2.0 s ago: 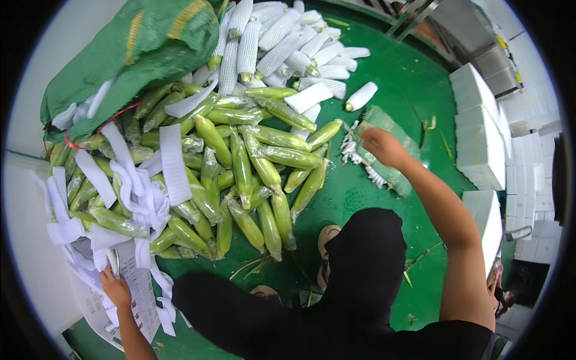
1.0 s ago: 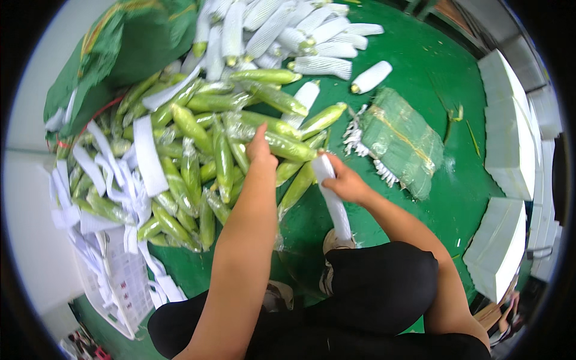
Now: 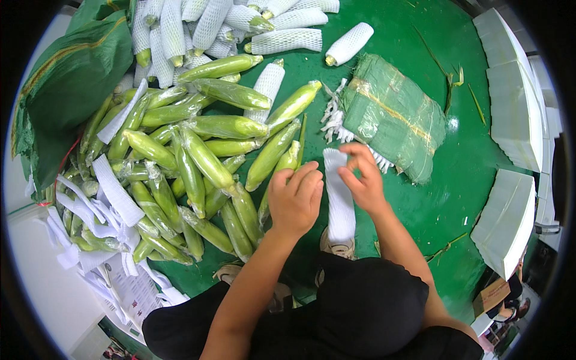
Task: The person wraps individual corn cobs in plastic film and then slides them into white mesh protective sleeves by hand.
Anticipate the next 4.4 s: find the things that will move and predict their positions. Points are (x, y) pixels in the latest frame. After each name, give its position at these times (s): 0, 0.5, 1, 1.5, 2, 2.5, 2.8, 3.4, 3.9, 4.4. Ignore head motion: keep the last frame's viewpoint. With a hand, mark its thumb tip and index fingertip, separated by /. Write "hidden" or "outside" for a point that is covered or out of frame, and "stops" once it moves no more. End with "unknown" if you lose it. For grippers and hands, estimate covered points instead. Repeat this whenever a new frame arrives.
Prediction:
white foam mesh sleeve: (339, 196) (341, 185) (328, 173) (357, 151) (321, 181) (315, 51) stops
film-wrapped corn cob: (301, 184) (297, 181) (295, 166) (299, 153) (317, 179) (311, 49) stops
white foam mesh sleeve: (117, 191) (117, 191) (117, 191) (117, 191) (117, 191) (101, 173) (242, 208) (324, 195) (412, 214) (373, 170)
film-wrapped corn cob: (281, 175) (281, 175) (281, 175) (281, 175) (281, 175) (281, 175) (281, 175) (287, 167) (332, 179) (311, 181)
left hand: (319, 183)/(318, 175) (304, 185)/(303, 178) (296, 167)/(297, 162) (306, 168)/(310, 152) (295, 170)/(292, 170) (120, 167)/(98, 174) (229, 196)/(208, 168) (301, 163)/(289, 147) (338, 185)/(338, 162) (326, 195)/(320, 163)
right hand: (338, 171)/(346, 167) (337, 171)/(333, 151) (350, 154)/(355, 152) (330, 139)/(323, 131) (314, 155)/(310, 154) (302, 140)/(298, 139) (259, 177)/(253, 148) (330, 185)/(342, 178) (361, 167)/(357, 154) (331, 154)/(328, 149)

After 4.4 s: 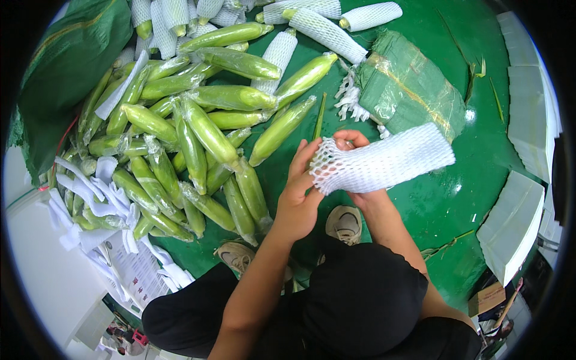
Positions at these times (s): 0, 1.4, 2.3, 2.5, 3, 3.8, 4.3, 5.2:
white foam mesh sleeve: (383, 162) (340, 10) stops
film-wrapped corn cob: (315, 168) (345, 13) stops
white foam mesh sleeve: (131, 220) (116, 215) (260, 246) (309, 190) (316, 145) (353, 145) (336, 76) outside
film-wrapped corn cob: (282, 130) (282, 130) (282, 130) (282, 130) (297, 115) (290, 139) (336, 76) outside
left hand: (330, 186)/(326, 151) (133, 196)/(113, 206) (261, 200)/(248, 170) (298, 156)/(292, 127) (307, 116)/(309, 101) (290, 135)/(300, 121) (261, 98)/(249, 88) (171, 158)/(157, 147)
right hand: (338, 142)/(335, 136) (285, 151)/(282, 149) (254, 201)/(244, 171) (301, 152)/(300, 134) (334, 141)/(341, 131) (326, 112)/(321, 105) (322, 78)/(304, 77) (243, 154)/(239, 129)

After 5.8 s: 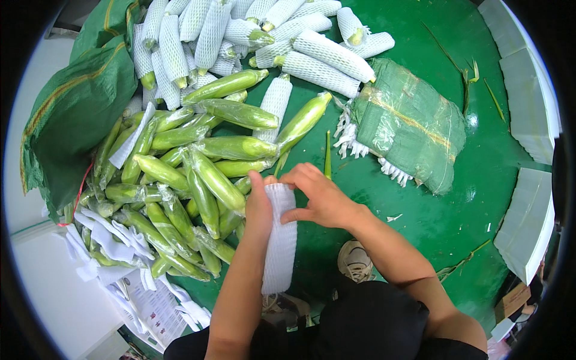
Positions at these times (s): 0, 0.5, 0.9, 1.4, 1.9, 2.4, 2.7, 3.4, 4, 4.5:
white foam mesh sleeve: (280, 238) (300, 244) (377, 261) (391, 214) (323, 212) (306, 81) (301, 18) stops
film-wrapped corn cob: (236, 148) (238, 144) (285, 185) (307, 216) (322, 213) (311, 77) (294, 31) stops
white foam mesh sleeve: hidden hidden hidden hidden hidden hidden (136, 239) (267, 246) (268, 231) (265, 195)
left hand: (246, 171)/(278, 190) (213, 124)/(211, 141) (298, 184)/(274, 167) (336, 225)/(330, 207) (299, 209)/(301, 203) (228, 179)/(211, 168) (143, 232)/(129, 242) (227, 206)/(255, 205) (263, 173)/(274, 188) (227, 165)/(213, 143)
right hand: (284, 219)/(292, 196) (316, 200)/(324, 195) (344, 208)/(329, 180) (338, 189)/(327, 181) (330, 176)/(327, 175) (328, 117)/(300, 117) (294, 178)/(290, 173) (270, 230)/(264, 206) (279, 214)/(285, 186) (305, 195)/(300, 166)

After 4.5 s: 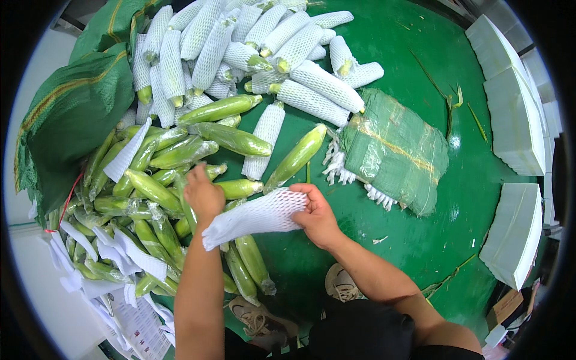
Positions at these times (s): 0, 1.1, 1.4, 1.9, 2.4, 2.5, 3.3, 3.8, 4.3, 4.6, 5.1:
white foam mesh sleeve: (255, 217) (292, 227) (294, 176) (272, 88) stops
film-wrapped corn cob: (209, 193) (286, 231) (296, 156) (280, 75) stops
white foam mesh sleeve: (141, 256) (141, 256) (141, 256) (145, 244) (260, 279) (256, 279) (327, 275) (359, 227) (314, 238) (291, 257) (357, 166)
film-wrapped corn cob: (187, 205) (187, 205) (187, 205) (187, 205) (187, 205) (187, 205) (242, 228) (294, 230) (310, 233) (290, 257) (357, 166)
left hand: (216, 185)/(204, 162) (271, 232)/(275, 224) (262, 214)/(250, 202) (169, 259)/(155, 256) (235, 245)/(225, 232) (233, 242)/(227, 235) (255, 227)/(235, 211) (297, 238)/(297, 214) (284, 222)/(292, 221) (272, 226)/(279, 228) (245, 199)/(235, 195)
right hand: (294, 218)/(289, 190) (298, 203)/(295, 203) (302, 174)/(284, 178) (257, 234)/(254, 223) (253, 260)/(237, 233) (256, 251)/(237, 234) (330, 231)/(320, 208) (313, 203)/(314, 197) (323, 195)/(324, 193) (300, 214)/(301, 213) (348, 170)/(329, 170)

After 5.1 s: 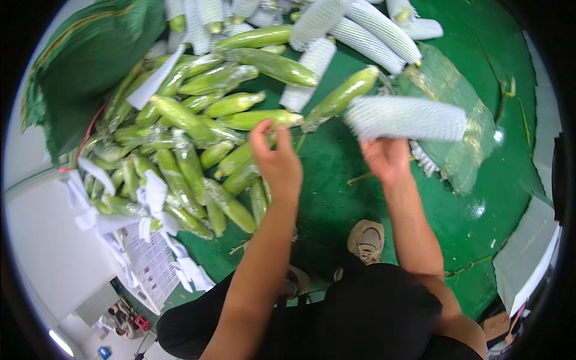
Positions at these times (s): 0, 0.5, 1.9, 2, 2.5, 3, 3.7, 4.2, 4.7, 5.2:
white foam mesh sleeve: (407, 119) (408, 72) stops
film-wrapped corn cob: (407, 119) (403, 73) stops
white foam mesh sleeve: (156, 193) (148, 203) (330, 164) (332, 158) (375, 211) (300, 203) (289, 183) (349, 76) stops
film-wrapped corn cob: (341, 98) (341, 98) (347, 93) (348, 93) (332, 173) (293, 181) (280, 186) (336, 77) stops
white foam mesh sleeve: hidden hidden hidden hidden (169, 217) (169, 217) (169, 217) (169, 217) (167, 206) (269, 248)
left hand: (282, 131)/(270, 126) (140, 200)/(117, 223) (329, 126)/(323, 93) (327, 134)/(322, 100) (337, 186)/(344, 170) (274, 199)/(284, 180) (306, 183)/(296, 173) (196, 184)/(194, 170) (175, 207)/(167, 205) (278, 227)/(278, 214)
right hand: (395, 122)/(375, 117) (327, 149)/(328, 144) (373, 151)/(381, 159) (378, 152)/(386, 156) (356, 166)/(344, 147) (309, 170)/(306, 165) (317, 158)/(311, 160) (345, 139)/(350, 130) (299, 243)/(293, 232) (282, 220)/(287, 209)

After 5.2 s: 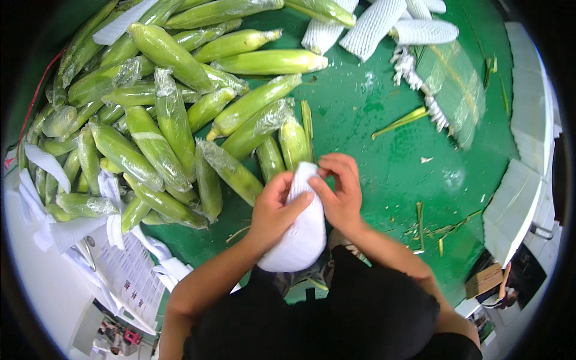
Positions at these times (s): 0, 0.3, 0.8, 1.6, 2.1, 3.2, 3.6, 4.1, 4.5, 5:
white foam mesh sleeve: (297, 223) (305, 224) (325, 212) (446, 259) (444, 210) (318, 168) (395, 91) (392, 72) stops
film-wrapped corn cob: (294, 144) (294, 144) (294, 144) (332, 167) (375, 176) (303, 184) (396, 91) (381, 74) stops
white foam mesh sleeve: (77, 231) (77, 231) (77, 231) (77, 231) (77, 231) (77, 231) (77, 231) (80, 222) (85, 221) (87, 218)
left hand: (311, 192)/(306, 175) (325, 187)/(321, 174) (330, 178)/(323, 169) (347, 191)/(349, 180) (372, 220)/(388, 195) (321, 162)/(313, 156) (323, 157)/(315, 130) (117, 201)/(96, 208) (131, 213)/(106, 204) (127, 220)/(115, 214)
right hand: (309, 183)/(317, 167) (327, 178)/(336, 168) (342, 190)/(346, 185) (397, 199)/(377, 145) (399, 165)/(388, 151) (338, 141)/(332, 138) (387, 113)/(371, 102) (323, 154)/(321, 142) (305, 165)/(302, 157) (312, 162)/(308, 158)

